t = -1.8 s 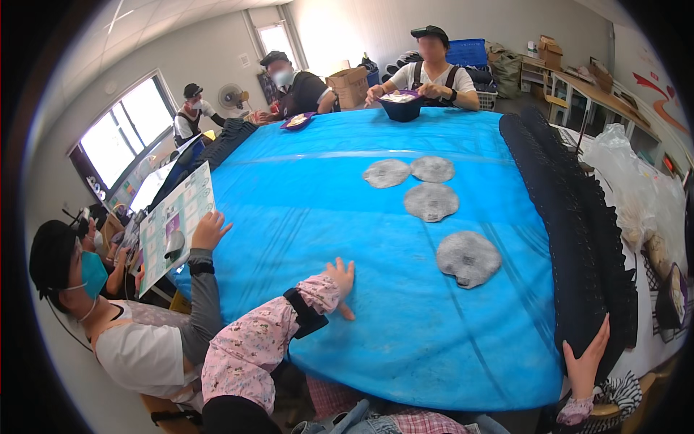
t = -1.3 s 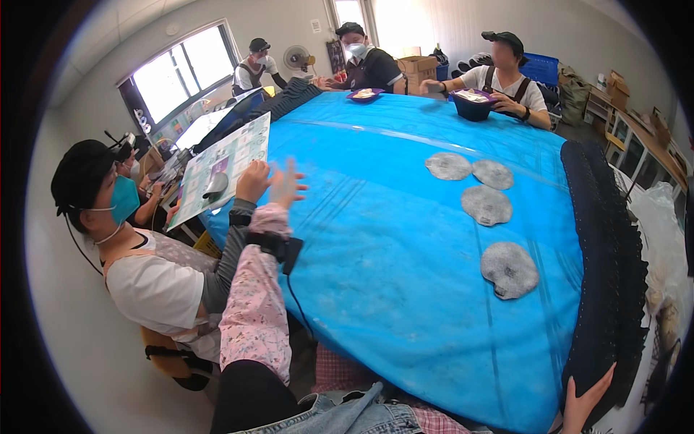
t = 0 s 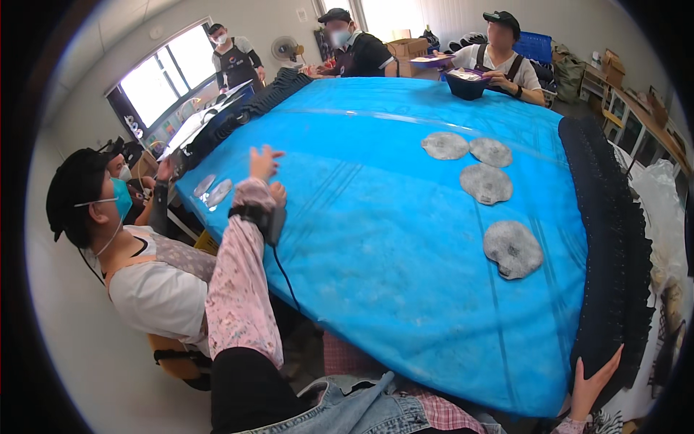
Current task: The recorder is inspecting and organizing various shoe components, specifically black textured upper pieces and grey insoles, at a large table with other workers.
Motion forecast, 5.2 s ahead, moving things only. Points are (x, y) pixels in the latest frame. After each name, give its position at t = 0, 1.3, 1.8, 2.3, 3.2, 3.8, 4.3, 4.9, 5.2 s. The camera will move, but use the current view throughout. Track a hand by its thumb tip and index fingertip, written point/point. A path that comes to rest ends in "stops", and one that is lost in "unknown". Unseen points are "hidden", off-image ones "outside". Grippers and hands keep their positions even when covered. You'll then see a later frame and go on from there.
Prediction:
laminated printed sheet: (198, 125) (198, 125) (198, 125) (198, 125) (198, 125) (198, 125) (198, 125) (198, 125) (269, 149)
curved grey shoe piece: (223, 180) (223, 180) (223, 180) (223, 180) (223, 180) (223, 180) (223, 180) (223, 180) (265, 164)
left hand: (266, 140)/(253, 144) (383, 270)/(383, 220) (384, 271)/(384, 219) (384, 271)/(385, 219) (385, 270)/(385, 219) (387, 264)/(390, 215) (370, 252)/(372, 212) (273, 166)/(281, 171) (249, 173)/(264, 171)
right hand: (587, 358)/(621, 342) (588, 359)/(622, 349) (588, 359)/(621, 349) (588, 359)/(622, 349) (589, 359)/(622, 349) (584, 366)/(623, 357) unknown

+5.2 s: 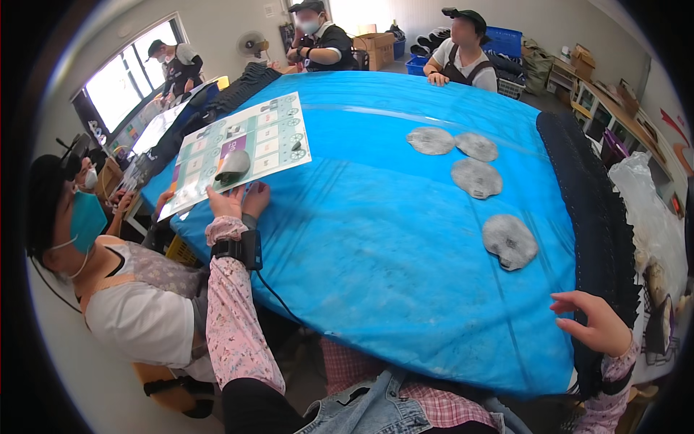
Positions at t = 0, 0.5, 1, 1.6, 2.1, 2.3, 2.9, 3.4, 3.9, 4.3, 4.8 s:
laminated printed sheet: (239, 149) (225, 141) (421, 110) (563, 146) (529, 197) (505, 177) (399, 139) (259, 149) stops
curved grey shoe piece: (233, 166) (217, 163) (381, 134) (508, 155) (461, 234) (453, 241) (230, 238) (275, 222) (419, 213) (678, 234) (653, 274)
left hand: (214, 177)/(229, 173) (203, 194)/(199, 183) (317, 160)/(315, 137) (410, 230)/(417, 233) (435, 264)/(483, 180) (429, 278)/(478, 196) (212, 275)/(206, 195) (239, 238)/(279, 204) (359, 190)/(460, 249) (426, 325)/(434, 281) (378, 349)/(401, 301)
right hand: (560, 324)/(558, 295) (443, 220)/(426, 206) (515, 202)/(497, 176) (575, 231)/(570, 199) (569, 279)/(564, 234) (565, 280)/(559, 236) (475, 189)/(463, 166) (345, 236)/(337, 218) (469, 255)/(469, 245) (679, 222)/(671, 218) (656, 275)/(653, 276)

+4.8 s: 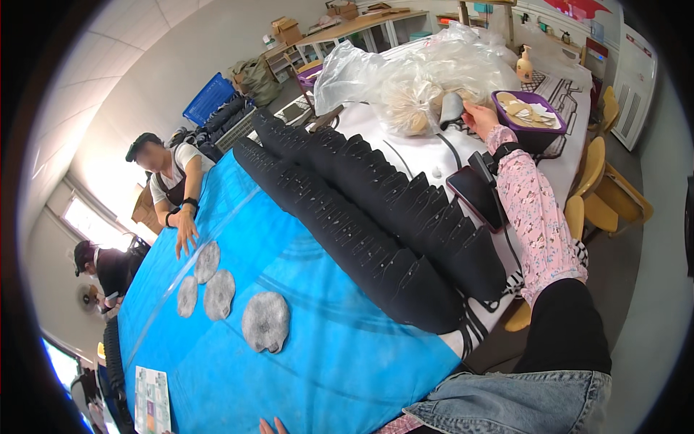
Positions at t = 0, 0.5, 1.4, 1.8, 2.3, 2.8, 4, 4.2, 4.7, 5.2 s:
curved grey shoe piece: (451, 110) (457, 139) stops
long stack of black shoe uppers: (336, 233) (336, 233) (336, 233) (336, 233) (340, 231) (325, 209) (321, 206) (319, 217) (312, 212) (312, 212)
left hand: outside/(273, 422) outside/(273, 426) outside/(278, 410) (294, 374)/(284, 340) (349, 270)/(312, 218) (354, 217)/(332, 193) (336, 248)/(311, 221) (270, 324)/(263, 296) (228, 369)/(232, 357) (236, 368)/(241, 356)
right hand: (463, 98)/(463, 103) (473, 137)/(474, 137) (455, 146)/(450, 141) (460, 288)/(456, 263) (425, 324)/(447, 269) (428, 316)/(450, 267) (416, 303)/(437, 255) (424, 297)/(445, 255) (332, 257)/(319, 260) (306, 274)/(301, 268)

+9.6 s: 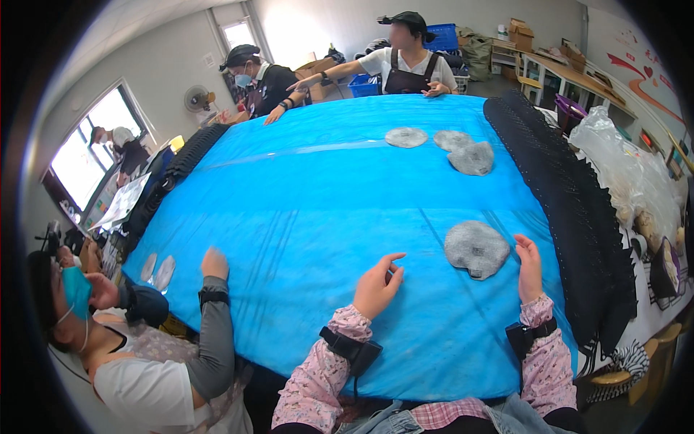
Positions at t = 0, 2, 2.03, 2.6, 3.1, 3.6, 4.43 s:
left hand: (402, 270)/(402, 255) (390, 279)/(407, 266) (389, 279)/(406, 266) (399, 274)/(403, 261) (398, 274)/(400, 259) (402, 275)/(406, 263) (394, 289)/(405, 279)

